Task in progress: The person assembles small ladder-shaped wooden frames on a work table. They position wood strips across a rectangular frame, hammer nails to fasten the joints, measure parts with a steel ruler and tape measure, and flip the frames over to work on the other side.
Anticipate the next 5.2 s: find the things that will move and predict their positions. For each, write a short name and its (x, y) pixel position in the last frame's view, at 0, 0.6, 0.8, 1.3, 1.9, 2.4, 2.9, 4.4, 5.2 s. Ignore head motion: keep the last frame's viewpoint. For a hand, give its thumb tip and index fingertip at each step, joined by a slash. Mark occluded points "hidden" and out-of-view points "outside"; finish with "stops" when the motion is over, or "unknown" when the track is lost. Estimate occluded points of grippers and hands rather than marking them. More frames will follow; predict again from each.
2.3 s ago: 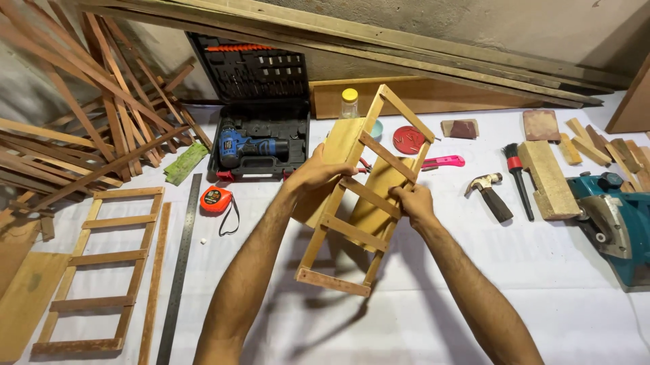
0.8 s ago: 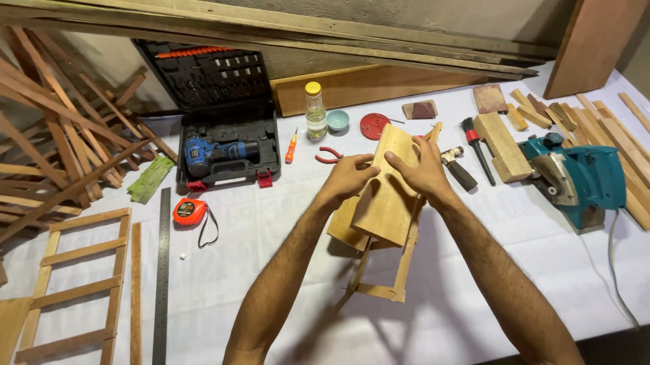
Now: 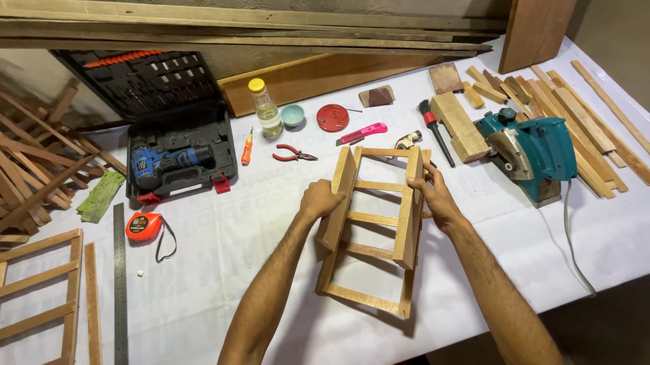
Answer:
wooden ladder frame with two side boards: (372, 221) (313, 224) (307, 223) (296, 224) (307, 228) (315, 224) (314, 225) (301, 222) (301, 222)
plain wooden ladder frame: (32, 314) (32, 314) (32, 314) (32, 314) (32, 314) (32, 314) (32, 314) (5, 336) (32, 279)
left hand: (342, 195)/(334, 193) (280, 191)/(278, 184) (275, 188)/(273, 181) (266, 199)/(255, 179) (273, 202)/(270, 198) (290, 192)/(288, 189) (270, 205)/(265, 186) (32, 308)/(28, 315) (71, 260)/(63, 252)
right hand: (410, 183)/(427, 165) (344, 211)/(379, 190) (336, 217)/(370, 195) (334, 195)/(353, 172) (338, 222)/(348, 230) (346, 231)/(352, 238) (319, 216)/(329, 205) (47, 278)/(35, 269) (104, 230)/(118, 215)

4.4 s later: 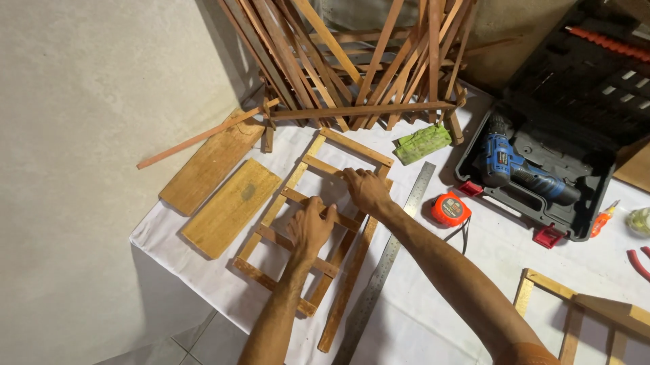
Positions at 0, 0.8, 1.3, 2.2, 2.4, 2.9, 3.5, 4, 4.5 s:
plain wooden ladder frame: (315, 218) (459, 262) outside outside outside outside outside outside outside
left hand: (334, 207)/(322, 206) (462, 247)/(454, 229) outside outside outside outside outside outside outside
right hand: (350, 189)/(347, 173) (490, 235)/(501, 226) outside outside outside outside outside outside outside

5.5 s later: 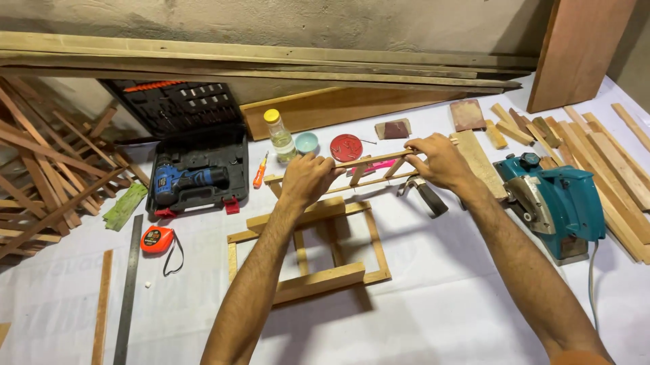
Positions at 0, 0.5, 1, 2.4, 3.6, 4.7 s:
claw hammer with black handle: (428, 196) (428, 196) (420, 188) (383, 180) (374, 184) (343, 201)
left hand: (344, 172)/(325, 172) (348, 168)/(348, 146) (352, 165)/(347, 159) (355, 168)/(349, 164) (313, 191)/(308, 189) (312, 191)/(309, 182)
right hand: (408, 159)/(408, 146) (389, 151)/(390, 139) (411, 193)/(422, 179) (375, 188)/(379, 181) (366, 191)/(371, 185) (340, 212)/(340, 190)

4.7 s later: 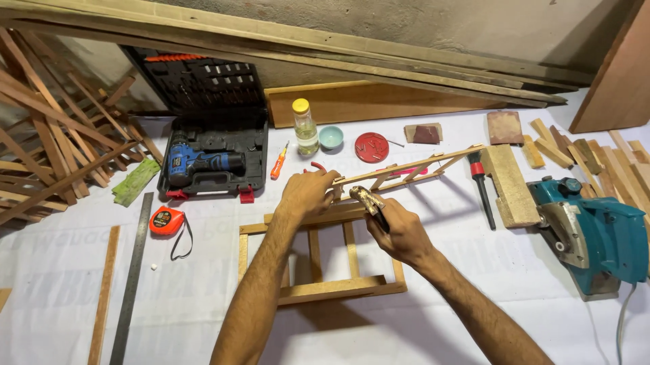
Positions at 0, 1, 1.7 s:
plain wooden ladder frame: (380, 181) (395, 181) (427, 156)
claw hammer with black handle: (374, 209) (395, 205) (460, 231)
left hand: (337, 189)/(335, 179) (360, 200)/(364, 175) (380, 196)/(384, 178)
right hand: (368, 219)/(371, 195) (383, 212)/(388, 199) (453, 237)/(463, 227)

